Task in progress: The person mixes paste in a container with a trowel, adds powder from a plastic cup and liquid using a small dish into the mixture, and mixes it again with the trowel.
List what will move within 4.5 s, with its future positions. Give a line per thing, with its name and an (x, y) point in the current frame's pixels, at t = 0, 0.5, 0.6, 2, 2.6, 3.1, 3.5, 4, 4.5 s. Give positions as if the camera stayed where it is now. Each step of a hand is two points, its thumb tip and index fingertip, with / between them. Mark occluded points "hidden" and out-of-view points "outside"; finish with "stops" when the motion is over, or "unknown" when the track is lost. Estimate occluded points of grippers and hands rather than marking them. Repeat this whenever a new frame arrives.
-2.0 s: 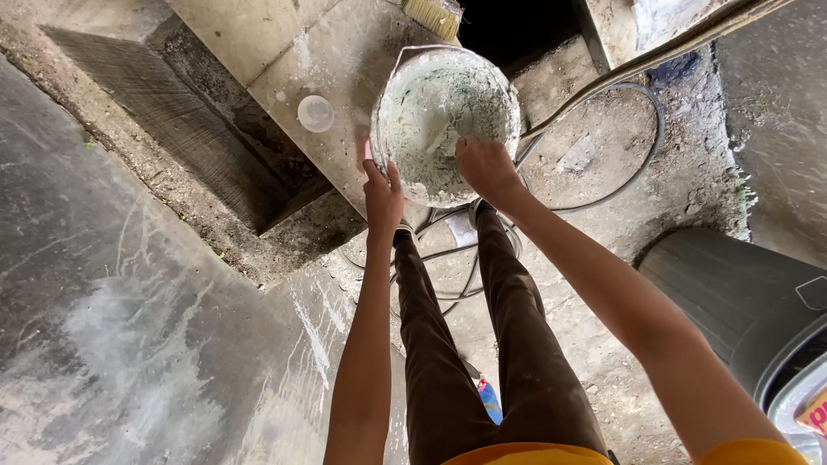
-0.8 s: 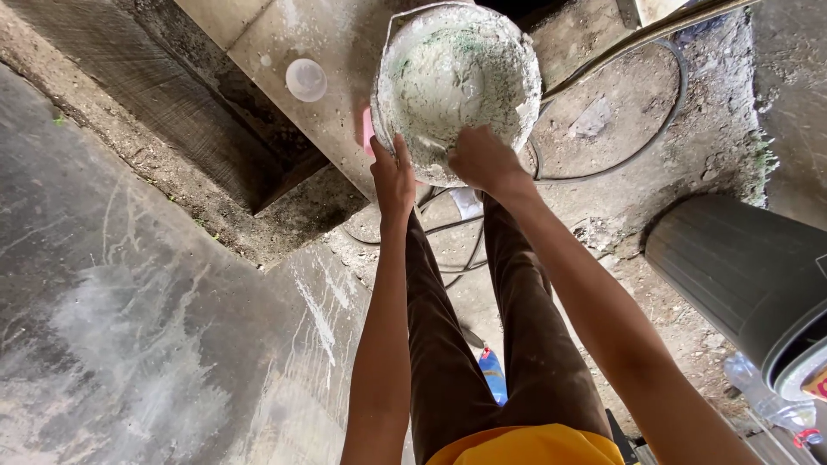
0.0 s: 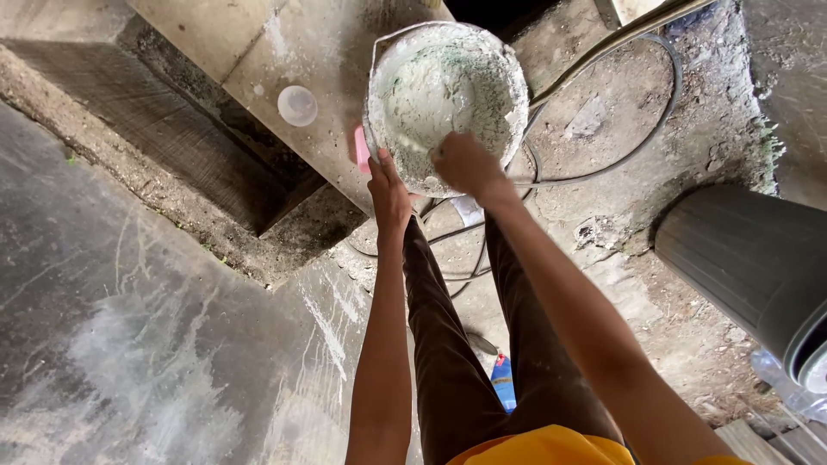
white paste-crusted bucket: (447, 108) (449, 107) (446, 110) (452, 108) (447, 106) (452, 104) (454, 112) (452, 108) (465, 121)
small dark-handled trowel: (424, 149) (421, 153) (423, 155) (428, 159) (440, 156) (445, 167) (454, 159) (449, 153) (455, 171)
left hand: (381, 156)/(380, 159) (390, 140)/(374, 134) (389, 142)/(378, 136) (385, 139)/(376, 130) (382, 143)/(376, 133) (386, 136)/(377, 127) (388, 140)/(384, 141) (386, 135)/(377, 128) (396, 133)/(389, 127)
right hand: (437, 153)/(450, 178) (429, 155)/(440, 168) (432, 153)/(440, 163) (440, 160)/(453, 178) (459, 155)/(472, 170) (458, 166)/(475, 185) (471, 158)/(488, 178) (463, 164)/(480, 175) (475, 159)/(484, 167)

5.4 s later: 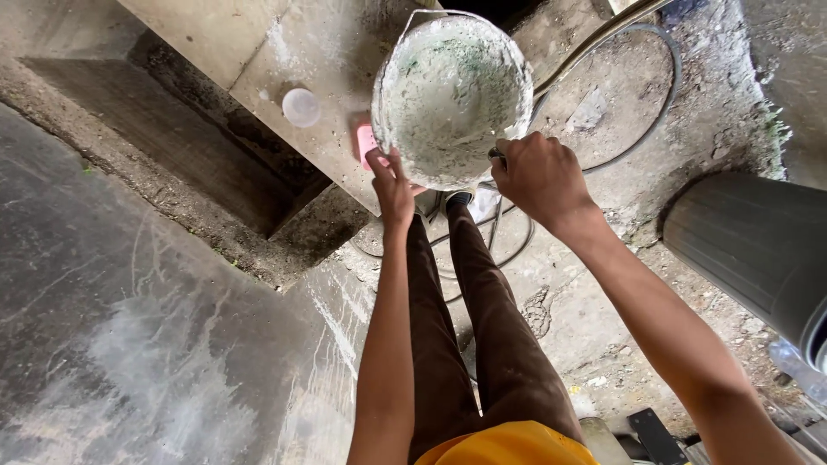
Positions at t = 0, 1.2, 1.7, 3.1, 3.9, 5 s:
small dark-handled trowel: (488, 152) (441, 148) (450, 146) (431, 144) stops
left hand: (392, 151)/(386, 147) (386, 145)/(373, 138) (385, 140)/(373, 130) (374, 126)/(370, 128) (379, 132)/(370, 124) (378, 136)/(369, 127)
right hand: (502, 158)/(514, 170) (456, 141)/(466, 148) (465, 152)/(475, 164) (446, 147)/(459, 161) (447, 153)/(464, 165) (451, 154)/(463, 169)

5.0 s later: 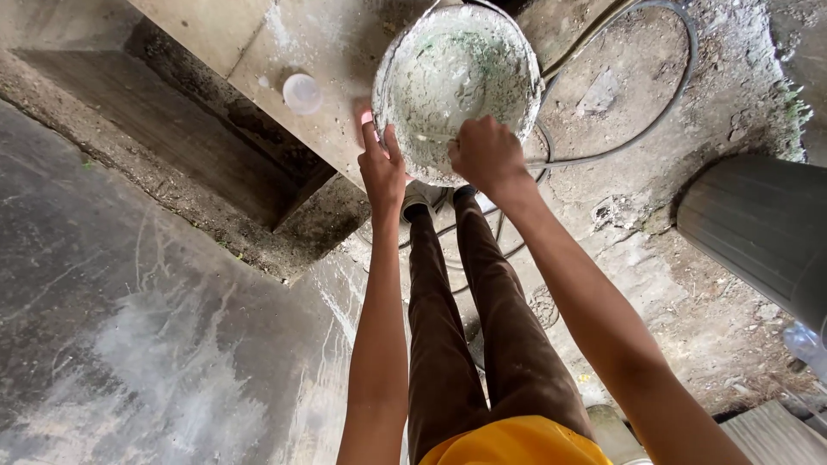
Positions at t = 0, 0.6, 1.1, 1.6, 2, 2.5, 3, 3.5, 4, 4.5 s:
white paste-crusted bucket: (456, 94) (463, 98) (465, 98) (468, 98) (468, 101) (474, 100) (467, 110) (466, 100) (471, 110) (485, 114)
small dark-handled trowel: (443, 141) (446, 145) (494, 142) (459, 155) (458, 153) (458, 154) (479, 165) (468, 145) (457, 158) (466, 152)
left hand: (388, 129)/(380, 119) (393, 125)/(382, 115) (403, 166)/(405, 168) (426, 173)/(436, 172) (424, 171)/(433, 173) (421, 162)/(424, 162) (431, 187)/(435, 180) (428, 180)/(440, 176) (426, 179)/(436, 176) (418, 165)/(423, 164)
right hand: (463, 147)/(476, 163) (457, 144)/(475, 156) (513, 156)/(522, 165) (474, 151)/(492, 164) (482, 151)/(494, 158) (477, 152)/(491, 161) (494, 169)/(508, 178) (482, 156)/(496, 166) (482, 162)/(489, 172) (478, 157)/(496, 169)

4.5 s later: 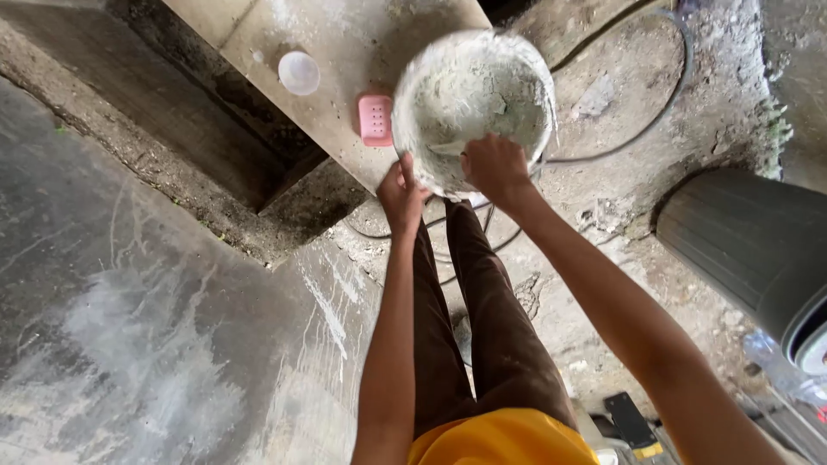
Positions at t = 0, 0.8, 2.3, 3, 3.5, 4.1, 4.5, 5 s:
white paste-crusted bucket: (473, 112) (463, 115) (459, 119) (464, 122) (465, 122) (462, 118) (445, 106) (447, 110)
small dark-handled trowel: (454, 149) (438, 159) (449, 171) (450, 165) (471, 151) (470, 159) (485, 163) (452, 168)
left hand: (406, 158)/(411, 158) (411, 175)/(416, 171) (409, 171)/(421, 182) (411, 172)/(419, 180) (407, 170)/(417, 180) (399, 157)/(406, 162) (378, 141)/(383, 143) (408, 176)/(407, 174)
right hand: (465, 154)/(482, 166) (447, 173)/(457, 184) (463, 175)/(480, 189) (463, 167)/(477, 178) (485, 157)/(510, 171) (479, 172)/(501, 179) (493, 166)/(507, 169) (465, 172)/(476, 184)

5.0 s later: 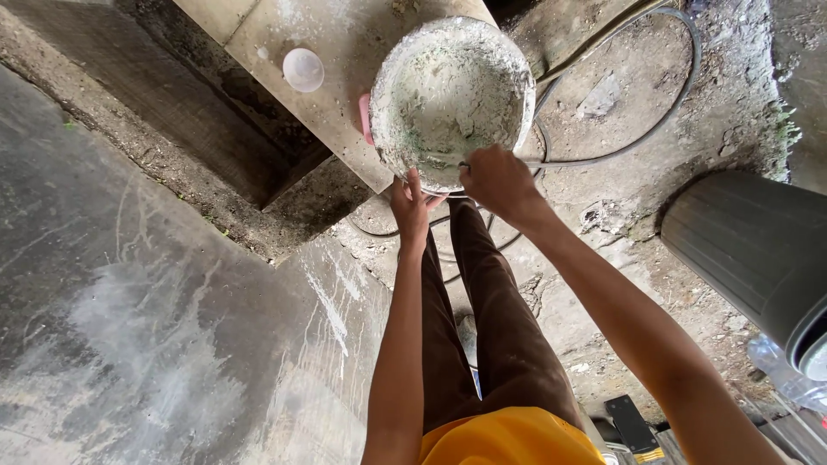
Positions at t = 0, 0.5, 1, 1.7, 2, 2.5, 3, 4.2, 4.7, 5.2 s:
white paste-crusted bucket: (452, 103) (459, 95) (452, 99) (460, 87) (458, 86) (460, 93) (460, 96) (462, 94) stops
small dark-handled trowel: (455, 163) (442, 153) (443, 155) (447, 137) (439, 133) (439, 135) (443, 143) (440, 136) (449, 132) (440, 136)
left hand: (410, 170)/(410, 167) (414, 165)/(421, 169) (412, 166)/(413, 165) (415, 162)/(417, 158) (416, 158)/(416, 154) (417, 157)/(419, 153) (415, 158)/(416, 154) (419, 157)/(420, 152) stops
right hand: (468, 167)/(479, 179) (461, 164)/(474, 176) (456, 166)/(471, 176) (458, 145)/(477, 157) (449, 147)/(464, 154) (450, 143)/(464, 156) (457, 149)/(473, 159) (453, 142)/(470, 152) (461, 145)/(465, 149) (449, 147)/(454, 155)

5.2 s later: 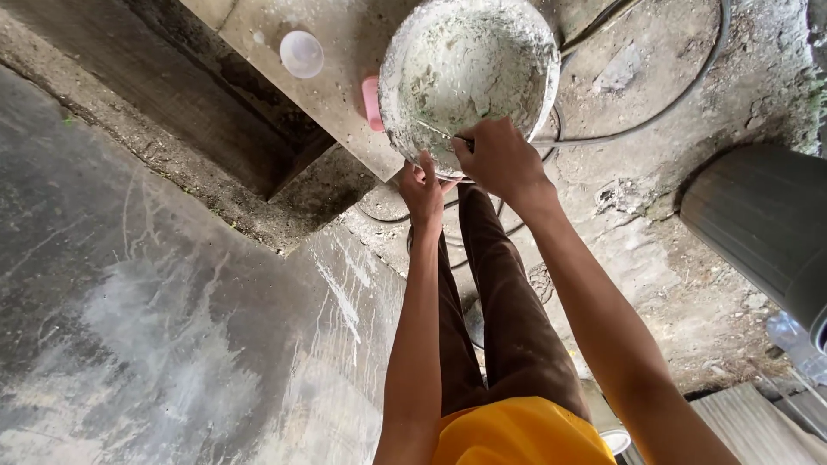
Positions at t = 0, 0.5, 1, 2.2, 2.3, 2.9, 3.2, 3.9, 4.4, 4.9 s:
small dark-handled trowel: (446, 133) (440, 135) (433, 132) (444, 127) (447, 127) (447, 133) (448, 128) (447, 134) (451, 141) (466, 131)
left hand: (424, 152)/(427, 145) (425, 151)/(429, 148) (425, 150)/(427, 147) (417, 143)/(406, 137) (418, 144)/(409, 139) (416, 141)/(408, 136) (416, 142)/(408, 139) (415, 142)/(412, 140) (414, 142)/(409, 136) (420, 139)/(412, 133)
right hand: (456, 145)/(460, 153) (448, 139)/(452, 142) (442, 138)/(450, 146) (453, 132)/(462, 147) (455, 138)/(461, 158) (450, 135)/(465, 153) (454, 134)/(469, 151) (453, 142)/(468, 157) (459, 145)/(478, 158) (475, 140)/(489, 150)

